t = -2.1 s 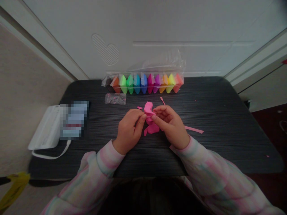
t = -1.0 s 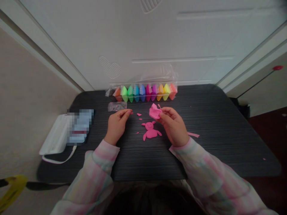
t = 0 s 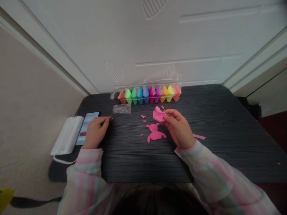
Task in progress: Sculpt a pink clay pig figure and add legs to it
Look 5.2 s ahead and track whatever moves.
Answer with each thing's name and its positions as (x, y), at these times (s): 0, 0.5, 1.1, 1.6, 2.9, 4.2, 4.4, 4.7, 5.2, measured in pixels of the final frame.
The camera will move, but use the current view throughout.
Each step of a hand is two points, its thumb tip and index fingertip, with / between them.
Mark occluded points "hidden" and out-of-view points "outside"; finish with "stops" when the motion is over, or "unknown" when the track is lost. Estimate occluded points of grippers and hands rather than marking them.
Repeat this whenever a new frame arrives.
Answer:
pink clay lump: (159, 115) (153, 120) (151, 121) (153, 122) (153, 120) (155, 119) (156, 117) stops
left hand: (110, 119)/(112, 120) (149, 124)/(149, 122) (148, 126)/(152, 122) (149, 126)/(151, 122) (149, 125)/(149, 124) (146, 121)/(147, 123) (131, 115)/(132, 114) (111, 116)/(112, 118) (113, 118)/(113, 120)
right hand: (164, 115)/(165, 113) (158, 121)/(157, 118) (155, 123)/(157, 118) (156, 125)/(158, 119) (155, 125)/(156, 121) (157, 121)/(159, 119) (159, 119)/(161, 117) stops

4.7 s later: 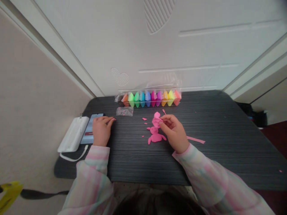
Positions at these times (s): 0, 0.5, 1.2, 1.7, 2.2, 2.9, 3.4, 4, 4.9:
left hand: (115, 118)/(115, 120) (116, 120)/(116, 121) (108, 117)/(110, 114) (109, 118)/(110, 114) (110, 120)/(111, 113) (108, 118)/(107, 113) (108, 118)/(105, 111) (108, 117)/(105, 112) (105, 118)/(107, 114)

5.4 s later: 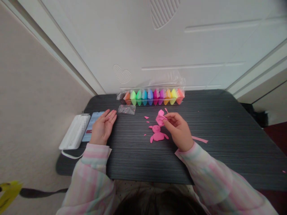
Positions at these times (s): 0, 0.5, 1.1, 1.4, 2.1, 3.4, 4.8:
pink clay lump: (160, 118) (160, 117) (160, 117) (159, 118) (131, 127) stops
left hand: (110, 118)/(109, 111) (110, 114)/(105, 112) (109, 113)/(104, 113) (118, 116)/(115, 117) (110, 112)/(110, 110) unknown
right hand: (163, 120)/(164, 118) (163, 120)/(164, 118) (163, 120)/(164, 118) (162, 120)/(162, 118) (136, 131)/(132, 132) unknown

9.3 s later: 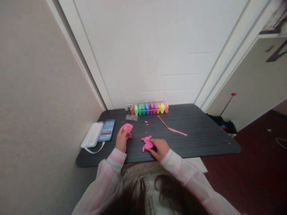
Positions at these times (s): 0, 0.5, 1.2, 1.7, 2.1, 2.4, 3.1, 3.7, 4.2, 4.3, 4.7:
pink clay lump: (128, 128) (129, 138) (134, 126) (136, 122) (142, 124) (143, 123) (143, 123) (142, 124) stops
left hand: (129, 127)/(129, 126) (126, 131)/(130, 132) (133, 117)/(135, 118) (136, 118)/(138, 118) (142, 121)/(144, 120) stops
right hand: (149, 150)/(148, 141) (163, 133)/(160, 132) (146, 129)/(146, 127) (147, 129)/(146, 127) (142, 129)/(142, 122) (142, 127)/(142, 122) (144, 125)/(144, 123) (146, 125)/(145, 122) (144, 126)/(144, 123) stops

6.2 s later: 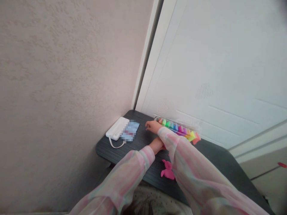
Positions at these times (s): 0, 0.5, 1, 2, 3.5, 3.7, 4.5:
pink clay lump: hidden hidden hidden (134, 129) (165, 138) (165, 139) (162, 136)
right hand: (144, 128)/(143, 125) (145, 131)/(144, 129) (145, 131)/(145, 128) (145, 130)/(144, 127) (187, 141)/(184, 139) (187, 141)/(183, 138) (194, 141)/(191, 144)

